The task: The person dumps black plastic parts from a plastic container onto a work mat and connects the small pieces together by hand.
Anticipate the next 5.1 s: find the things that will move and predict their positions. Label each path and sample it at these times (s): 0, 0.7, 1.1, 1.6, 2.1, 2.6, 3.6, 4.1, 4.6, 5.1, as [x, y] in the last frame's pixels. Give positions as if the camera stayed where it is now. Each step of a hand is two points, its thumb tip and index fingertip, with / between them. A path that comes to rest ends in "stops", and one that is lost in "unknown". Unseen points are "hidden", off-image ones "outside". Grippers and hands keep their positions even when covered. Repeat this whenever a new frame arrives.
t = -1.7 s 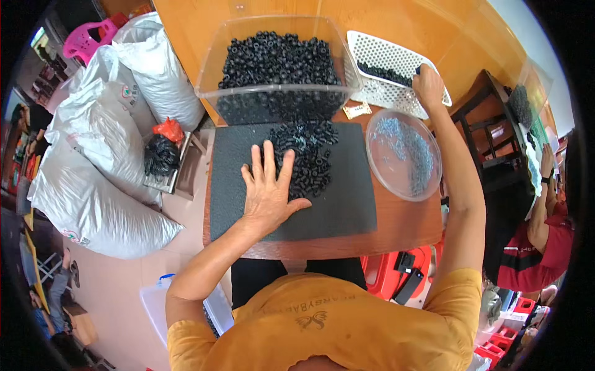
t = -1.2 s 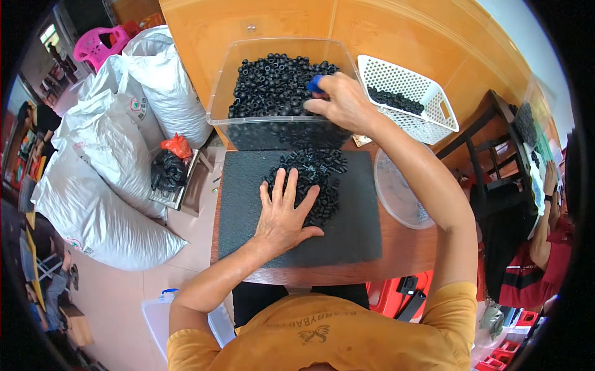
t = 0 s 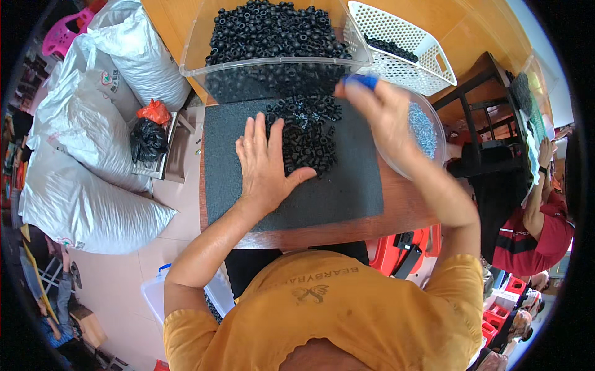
pile of small black plastic pieces: [305, 134] [302, 126] [301, 121] [298, 119] [303, 125] [299, 118] [299, 121] stops
left hand: [311, 171]/[279, 122] [298, 145]/[281, 127] [293, 143]/[286, 131] [283, 140]/[288, 133] [319, 163]/[304, 133] [323, 193]/[322, 155] [322, 164]/[314, 166] [288, 36]/[248, 20] [261, 171]/[246, 136] [308, 200]/[309, 149]
right hand: [350, 90]/[348, 90] [317, 144]/[322, 137] [312, 141]/[313, 134] [309, 137]/[304, 131] [336, 131]/[319, 124] [357, 140]/[340, 134] [358, 141]/[345, 136] [357, 139]/[344, 136] [346, 146]/[335, 138] [362, 138]/[346, 133]

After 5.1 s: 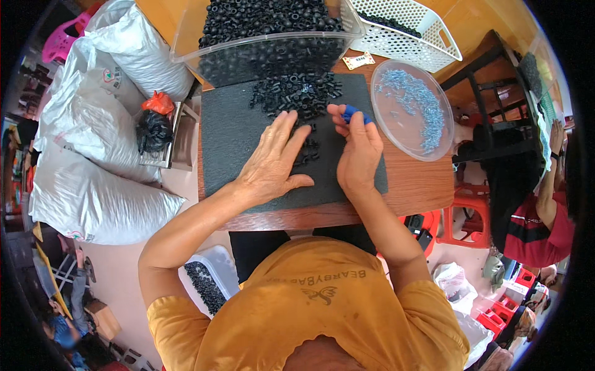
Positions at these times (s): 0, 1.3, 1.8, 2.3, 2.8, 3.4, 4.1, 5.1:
pile of small black plastic pieces: [297, 100] [298, 96] [298, 96] [298, 96] [298, 96] [301, 103] [302, 114] [306, 99]
left hand: [307, 180]/[305, 127] [322, 161]/[312, 157] [320, 159]/[307, 160] outside/[252, 1] [269, 71]/[269, 66] [281, 113]/[277, 97] [294, 177]/[284, 111] [317, 151]/[315, 138]
right hand: [359, 113]/[343, 108] [361, 124]/[346, 123] [360, 123]/[344, 124] [360, 122]/[344, 122] [352, 127]/[344, 123] [328, 119]/[329, 109] [328, 124]/[322, 116] [359, 125]/[349, 120]

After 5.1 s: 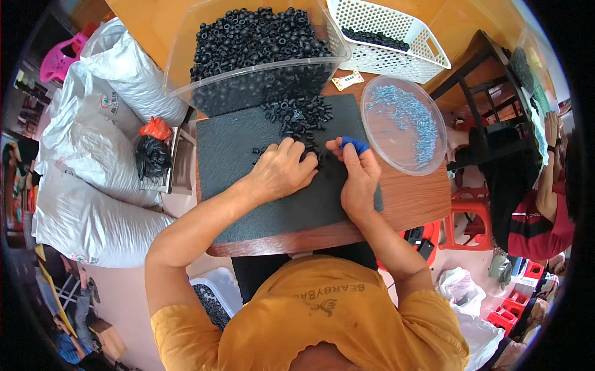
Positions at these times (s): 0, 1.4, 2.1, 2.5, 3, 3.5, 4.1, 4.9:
pile of small black plastic pieces: [297, 122] [301, 126] [301, 126] [295, 130] [297, 131] [296, 140] [295, 144] [295, 151]
left hand: [312, 174]/[309, 161] [299, 141]/[293, 140] [243, 48]/[236, 37] [265, 134]/[259, 114] [279, 121]/[277, 100] [281, 123]/[281, 109] [283, 125]/[285, 103] [259, 125]/[273, 105]

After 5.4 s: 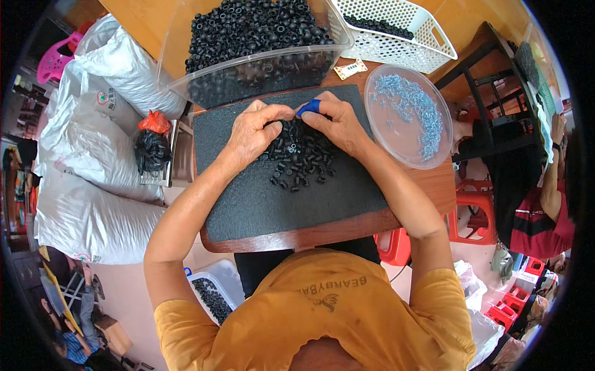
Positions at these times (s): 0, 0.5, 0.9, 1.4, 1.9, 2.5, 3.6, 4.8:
clear plastic bin of black parts: [254, 45] [254, 45] [253, 40] [239, 31] [249, 36] [247, 39] [235, 32] [247, 39]
left hand: [278, 126]/[289, 112] [155, 66]/[146, 61] [184, 72]/[184, 69] [171, 83]/[174, 75] [179, 85]/[184, 77] [164, 85]/[174, 73] [162, 79]/[164, 69] [174, 68]/[172, 59]
right hand: [306, 117]/[302, 112] [356, 33]/[362, 39] [335, 38]/[345, 37] [325, 6]/[332, 11] [334, 15]/[336, 19] [336, 10]/[339, 12] [333, 33]/[340, 34] [336, 27]/[345, 31]

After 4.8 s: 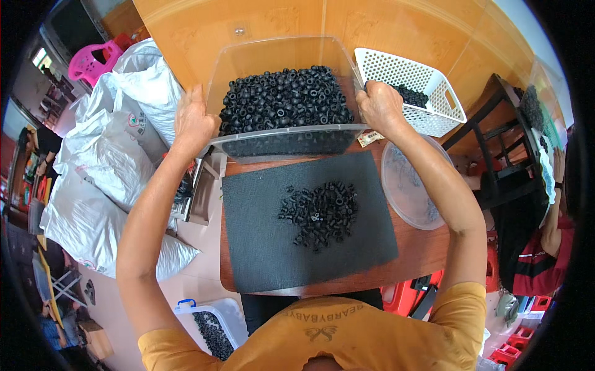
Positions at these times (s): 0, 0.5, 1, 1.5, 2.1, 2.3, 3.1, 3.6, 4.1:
handful of round black plastic caps: hidden hidden [271, 78] [272, 67] [276, 50] [284, 55] [344, 115] [348, 184] [343, 188]
left hand: [213, 115]/[212, 106] [257, 71]/[247, 75] [262, 61]/[255, 72] [262, 49]/[262, 61] [271, 28]/[272, 33] [275, 27]/[274, 36] [336, 68]/[328, 65] [348, 157]/[343, 150] [346, 175]/[339, 161]
right hand: [362, 95]/[369, 99] [304, 63]/[318, 64] [277, 60]/[289, 66] [273, 48]/[279, 58] [277, 29]/[277, 42] [285, 29]/[283, 42] [345, 71]/[333, 85] [359, 155]/[346, 160] [352, 168]/[343, 170]

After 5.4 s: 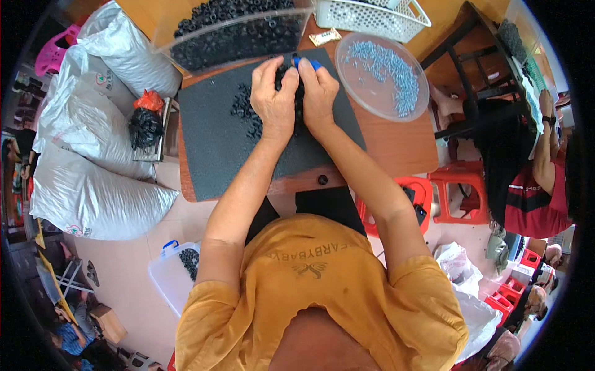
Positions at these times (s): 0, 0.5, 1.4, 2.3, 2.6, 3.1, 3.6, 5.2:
handful of round black plastic caps: [293, 85] [292, 81] [280, 101] stops
left hand: [290, 71]/[282, 60] [295, 67]/[282, 54] [197, 78]/[190, 70] [213, 76]/[215, 70] [211, 74]/[216, 66] [241, 129]/[235, 106] [248, 158]/[225, 108] [257, 151]/[242, 108]
right hand: [303, 64]/[301, 77] [299, 64]/[299, 75] [303, 65]/[307, 84] [296, 72]/[300, 77] [298, 73]/[302, 79] [302, 73]/[306, 74] [299, 79]/[302, 72] [243, 70]/[256, 66]

